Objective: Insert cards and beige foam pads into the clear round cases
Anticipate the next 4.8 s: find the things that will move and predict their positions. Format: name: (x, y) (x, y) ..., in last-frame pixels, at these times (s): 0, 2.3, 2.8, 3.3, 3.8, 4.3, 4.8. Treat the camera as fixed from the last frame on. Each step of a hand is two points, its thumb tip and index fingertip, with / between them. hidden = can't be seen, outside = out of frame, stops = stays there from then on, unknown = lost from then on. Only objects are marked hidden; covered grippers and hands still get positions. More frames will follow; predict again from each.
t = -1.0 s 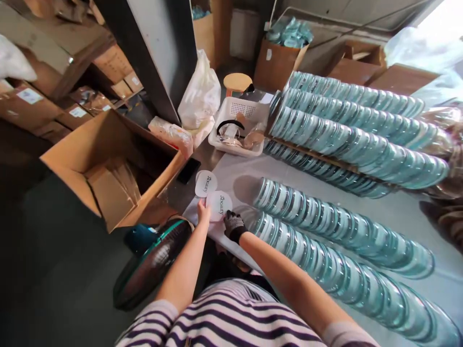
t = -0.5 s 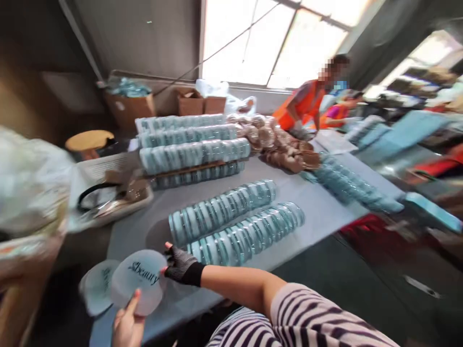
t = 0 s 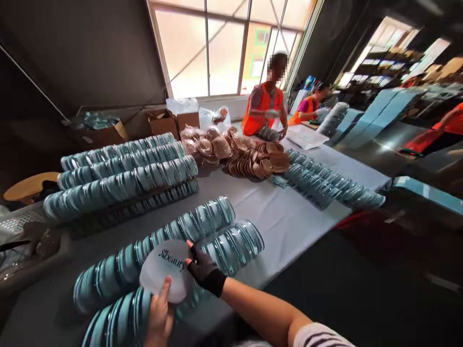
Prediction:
stack of white Sbeauty cards: (167, 270) hidden hidden (239, 213) (240, 216) (225, 213) (223, 216)
white Sbeauty card: hidden hidden hidden hidden hidden (264, 226) (250, 254)

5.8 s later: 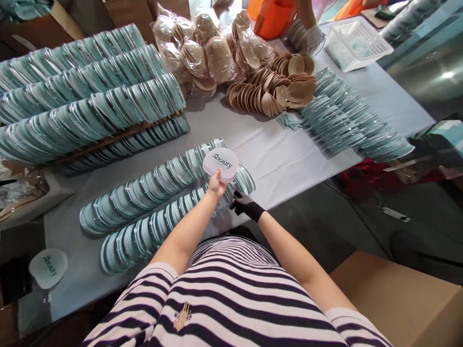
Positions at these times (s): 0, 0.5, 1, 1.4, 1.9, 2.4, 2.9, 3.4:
stack of white Sbeauty cards: (221, 164) (220, 169) (221, 174) (223, 176) (199, 172) (205, 174) stops
white Sbeauty card: hidden hidden hidden hidden (252, 175) (235, 216) (224, 199) hidden
left hand: (218, 169)/(219, 164) (221, 172)/(221, 167) (223, 179)/(223, 175) (222, 180)/(223, 178) (199, 178)/(200, 172) (204, 177)/(206, 172) stops
right hand: (232, 200)/(232, 199) (230, 196)/(233, 200) (234, 181)/(234, 168) (237, 179)/(239, 166) (263, 184)/(263, 188) (242, 222)/(241, 214) (232, 203)/(233, 203) (225, 203)/(224, 203)

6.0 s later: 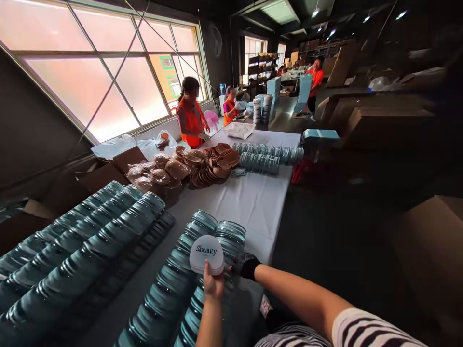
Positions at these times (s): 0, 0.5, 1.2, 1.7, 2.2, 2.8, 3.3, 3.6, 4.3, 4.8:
stack of white Sbeauty cards: (207, 254) (202, 248) (203, 255) (205, 255) (212, 253) (187, 260) (190, 268) (194, 264) (189, 273) (187, 265)
white Sbeauty card: hidden hidden hidden hidden hidden (234, 260) (227, 267) (224, 271) hidden hidden
left hand: (210, 261)/(208, 252) (204, 261)/(207, 252) (202, 262)/(206, 254) (205, 261)/(207, 254) (211, 258)/(209, 253) (189, 266)/(189, 260) (192, 274)/(193, 265) (196, 274)/(193, 266) (191, 274)/(191, 265) (187, 273)/(189, 262)

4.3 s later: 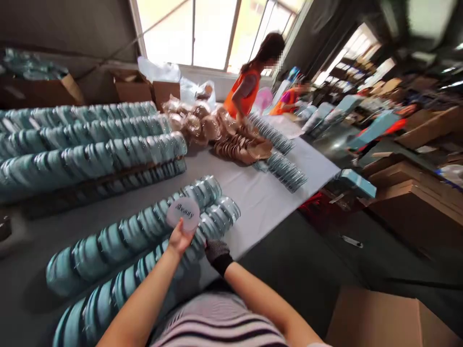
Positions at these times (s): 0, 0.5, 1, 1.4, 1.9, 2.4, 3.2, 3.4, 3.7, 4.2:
stack of white Sbeauty cards: (183, 214) (185, 208) (188, 210) (188, 220) (173, 216) (174, 215) (181, 218) (183, 219) (185, 223) (167, 226)
white Sbeauty card: hidden hidden hidden (192, 218) (214, 264) (197, 249) hidden hidden hidden hidden
left hand: (185, 216)/(187, 209) (183, 213)/(188, 207) (187, 214)/(189, 209) (191, 223)/(191, 218) (172, 221)/(174, 215) (174, 220)/(176, 214) (182, 224)/(181, 216) (184, 223)/(181, 217) (189, 223)/(190, 219) (166, 231)/(167, 227)

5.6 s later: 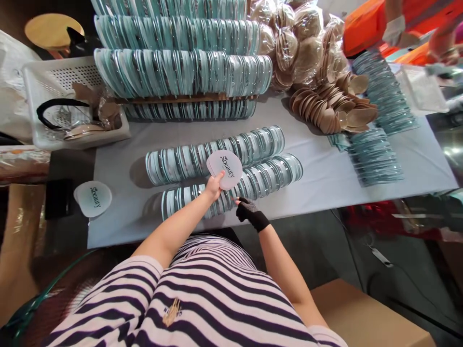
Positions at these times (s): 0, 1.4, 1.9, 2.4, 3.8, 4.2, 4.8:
stack of white Sbeauty cards: (225, 169) (213, 169) (215, 171) (216, 173) (201, 170) (201, 170) (203, 176)
white Sbeauty card: hidden hidden hidden (219, 173) (213, 201) hidden hidden
left hand: (224, 170)/(224, 166) (209, 170)/(212, 167) (213, 173)/(215, 169) (216, 175)/(217, 172) (197, 170)/(199, 166) (198, 171)/(200, 167) (204, 177)/(205, 175)
right hand: (239, 198)/(235, 199) (229, 207)/(229, 206) (219, 198)/(219, 205) (229, 186)/(236, 172) (215, 210)/(216, 209) unknown

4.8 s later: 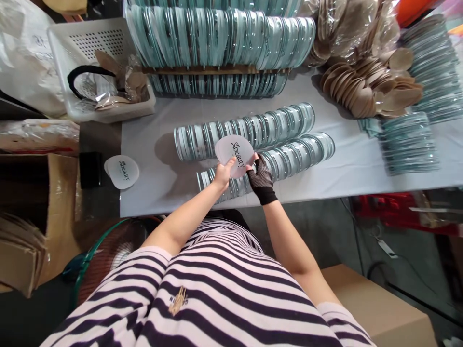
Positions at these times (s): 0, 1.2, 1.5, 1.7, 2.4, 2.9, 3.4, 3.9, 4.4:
stack of white Sbeauty cards: (233, 155) (218, 152) (219, 153) (217, 153) (214, 159) (203, 156) stops
white Sbeauty card: (237, 155) (229, 188) (228, 187) hidden hidden hidden hidden hidden hidden
white Sbeauty card: hidden hidden hidden hidden (223, 162) (231, 212) (215, 192) hidden hidden
left hand: (235, 156)/(234, 155) (217, 152)/(218, 150) (219, 153)/(219, 150) (218, 152)/(218, 150) (222, 161)/(222, 160) (203, 155)/(203, 154) (203, 156)/(203, 155) (202, 156)/(203, 154) (199, 158)/(200, 158)
right hand: (249, 167)/(255, 155) (234, 197)/(236, 197) (232, 195)/(232, 195) (230, 196)/(230, 195) (229, 174)/(233, 159) (240, 220)/(238, 210) (220, 204)/(222, 203) (218, 202)/(219, 200) (210, 202)/(212, 205)

